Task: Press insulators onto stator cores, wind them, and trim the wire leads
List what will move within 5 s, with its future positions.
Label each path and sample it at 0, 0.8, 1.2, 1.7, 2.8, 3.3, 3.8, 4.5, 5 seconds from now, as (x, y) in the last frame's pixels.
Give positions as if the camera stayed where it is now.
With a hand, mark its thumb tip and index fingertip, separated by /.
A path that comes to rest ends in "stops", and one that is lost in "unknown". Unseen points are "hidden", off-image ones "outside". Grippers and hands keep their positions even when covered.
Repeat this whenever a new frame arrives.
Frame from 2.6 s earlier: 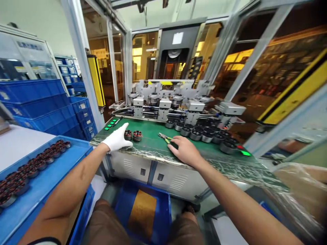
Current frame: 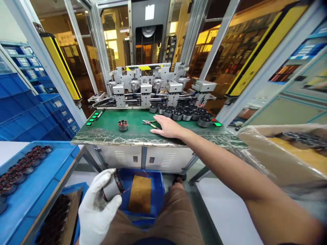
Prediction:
copper-wound stator: (112, 186) (119, 186) (119, 189) (123, 198) (7, 201) hidden hidden hidden hidden
copper-wound stator: (123, 125) (123, 125) (123, 125) (123, 125) (123, 125) (123, 125) (135, 179) (121, 198) (123, 183)
green-and-black wire cutters: (152, 124) (147, 206) (144, 207) (143, 205) (156, 131) (155, 128) stops
left hand: (118, 193)/(107, 175) (125, 193)/(117, 175) (124, 196)/(117, 178) (127, 207)/(119, 186) (15, 200)/(9, 197) (110, 135)/(104, 121) (136, 183)/(141, 172) (131, 209)/(125, 186) (130, 193)/(122, 170)
right hand: (151, 128)/(154, 117) (155, 223)/(138, 191) (153, 221)/(135, 196) (157, 222)/(134, 192) (159, 135)/(160, 130) (155, 131)/(155, 127) (141, 174)/(145, 171) (159, 189)/(151, 185) (142, 179)/(144, 188)

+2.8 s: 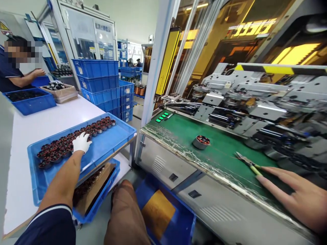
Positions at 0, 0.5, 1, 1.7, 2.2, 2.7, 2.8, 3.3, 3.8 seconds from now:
copper-wound stator: (201, 142) (201, 142) (209, 212) (194, 223) (196, 205) (178, 189) (177, 184) (190, 193) (196, 205)
green-and-black wire cutters: (254, 168) (260, 164) (279, 167) (279, 167) (279, 167) (279, 167) (280, 159) outside outside
left hand: (92, 141)/(90, 136) (187, 138)/(184, 119) (217, 221)/(234, 216) outside/(215, 221) (213, 231)/(207, 194) (192, 201)/(181, 174) (190, 197)/(180, 171) (205, 210)/(203, 183) (211, 225)/(215, 200)
right hand: (259, 178)/(260, 171) (262, 170)/(260, 163) (248, 226)/(252, 226) outside (256, 238)/outside (268, 164)/(282, 155) (264, 163)/(278, 157) outside/(257, 233) outside/(230, 238)

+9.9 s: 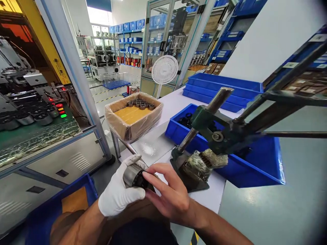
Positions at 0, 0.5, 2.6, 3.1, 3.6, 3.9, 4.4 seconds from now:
steel stator core: (132, 176) (145, 179) (157, 137) (150, 155) (153, 163) (153, 177) (147, 179)
black plastic insulator: (142, 180) (153, 185) hidden (150, 156) (147, 166) (145, 174) (140, 176)
black plastic insulator: hidden hidden hidden hidden (250, 160) (164, 181) (156, 184)
left hand: (142, 192)/(139, 157) (156, 213)/(152, 165) (163, 142)/(158, 135) (161, 159)/(150, 144) (153, 170)/(155, 150) (170, 203)/(157, 163) (165, 205)/(154, 166)
right hand: (148, 187)/(145, 175) (155, 194)/(160, 179) (232, 175)/(238, 161) unknown

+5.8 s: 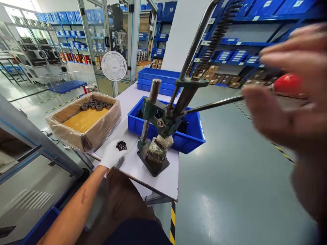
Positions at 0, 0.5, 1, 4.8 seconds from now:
steel stator core: (121, 146) (156, 147) (158, 150) hidden
black plastic insulator: (122, 145) (158, 146) (159, 148) hidden
press lever with red knob: (236, 99) (236, 99) (203, 140) (205, 113)
left hand: (127, 152)/(125, 143) (162, 158)/(159, 143) (168, 157)/(161, 141) (62, 191)/(92, 161)

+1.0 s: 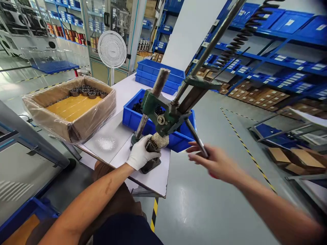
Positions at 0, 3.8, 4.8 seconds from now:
press lever with red knob: (197, 139) (224, 110) (224, 110)
steel stator core: hidden (68, 181) (78, 212)
left hand: (161, 154)/(155, 137) (30, 197)/(77, 156) (95, 232)/(95, 179)

